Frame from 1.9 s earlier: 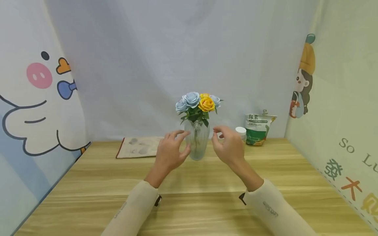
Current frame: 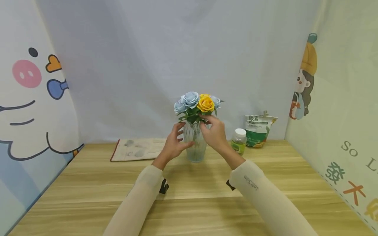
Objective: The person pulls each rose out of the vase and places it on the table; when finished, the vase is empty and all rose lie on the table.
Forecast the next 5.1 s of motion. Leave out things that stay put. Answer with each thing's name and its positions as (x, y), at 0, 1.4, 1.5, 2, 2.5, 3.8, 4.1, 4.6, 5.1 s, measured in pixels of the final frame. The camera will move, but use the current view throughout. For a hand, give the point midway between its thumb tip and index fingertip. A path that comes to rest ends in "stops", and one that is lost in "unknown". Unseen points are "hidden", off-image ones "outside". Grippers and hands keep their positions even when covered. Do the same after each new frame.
yellow rose: (206, 104) (211, 99) (211, 99) (214, 95) (221, 89) (257, 73) (268, 81) (275, 104) (277, 116)
right hand: (197, 119) (200, 113) (200, 112) (201, 109) (205, 103) (228, 97) (236, 106) (249, 127) (260, 137)

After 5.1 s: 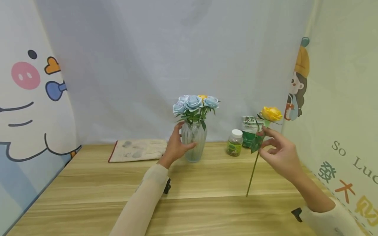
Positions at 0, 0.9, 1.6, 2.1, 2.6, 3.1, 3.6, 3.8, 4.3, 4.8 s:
yellow rose: (270, 116) (275, 131) (275, 136) (273, 137) (270, 143) (269, 145) (268, 146) (267, 149) (264, 150) (264, 150)
right hand: (254, 137) (264, 147) (266, 147) (267, 149) (267, 155) (266, 156) (267, 158) (268, 159) (269, 157) (262, 148)

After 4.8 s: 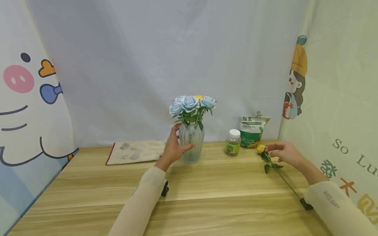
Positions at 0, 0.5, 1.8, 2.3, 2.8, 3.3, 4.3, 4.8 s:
light blue rose: (208, 103) (208, 103) (208, 103) (208, 103) (208, 103) (209, 101) (211, 95) (213, 93)
right hand: (260, 147) (241, 144) (207, 130) (201, 121) (198, 118) (199, 117) (199, 110) (201, 108)

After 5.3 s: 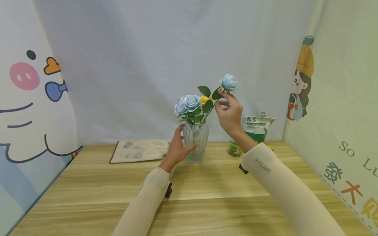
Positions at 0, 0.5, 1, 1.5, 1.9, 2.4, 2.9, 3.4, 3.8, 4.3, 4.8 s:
light blue rose: (228, 83) (241, 71) (268, 63) (266, 84) (262, 101) (259, 126) (262, 134) (263, 137) (259, 141) (254, 143) (255, 144)
right hand: (213, 98) (222, 89) (241, 85) (242, 107) (245, 123) (249, 143) (255, 148) (255, 151) (253, 155) stops

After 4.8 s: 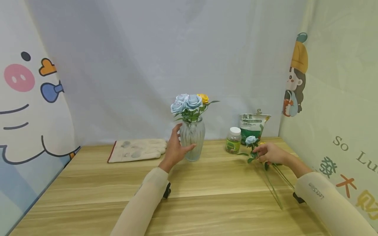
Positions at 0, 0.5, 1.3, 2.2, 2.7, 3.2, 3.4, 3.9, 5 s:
light blue rose: (251, 141) (250, 144) (247, 147) (245, 148) stops
yellow rose: (203, 99) (203, 99) (203, 99) (203, 99) (203, 99) (203, 99) (203, 99) (203, 99) (191, 106)
ribbed glass vase: (193, 140) (191, 144) (186, 152) stops
left hand: (186, 133) (184, 137) (179, 144) (180, 143) stops
right hand: (249, 154) (248, 156) (251, 154) (211, 141) (199, 141) (194, 138) (192, 138) (195, 135) (190, 124)

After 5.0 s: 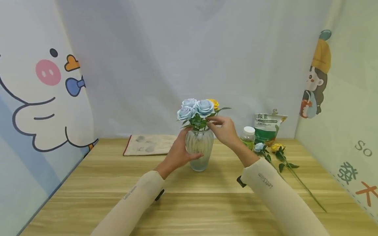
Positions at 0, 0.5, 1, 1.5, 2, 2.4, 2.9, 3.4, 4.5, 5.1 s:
yellow rose: (214, 105) (214, 104) (215, 103) (220, 99) (228, 94) (234, 89) (253, 84) (283, 76) (276, 101) (257, 122)
right hand: (204, 121) (204, 121) (205, 120) (208, 116) (213, 111) (216, 107) (228, 101) (248, 94) (255, 120) (248, 138)

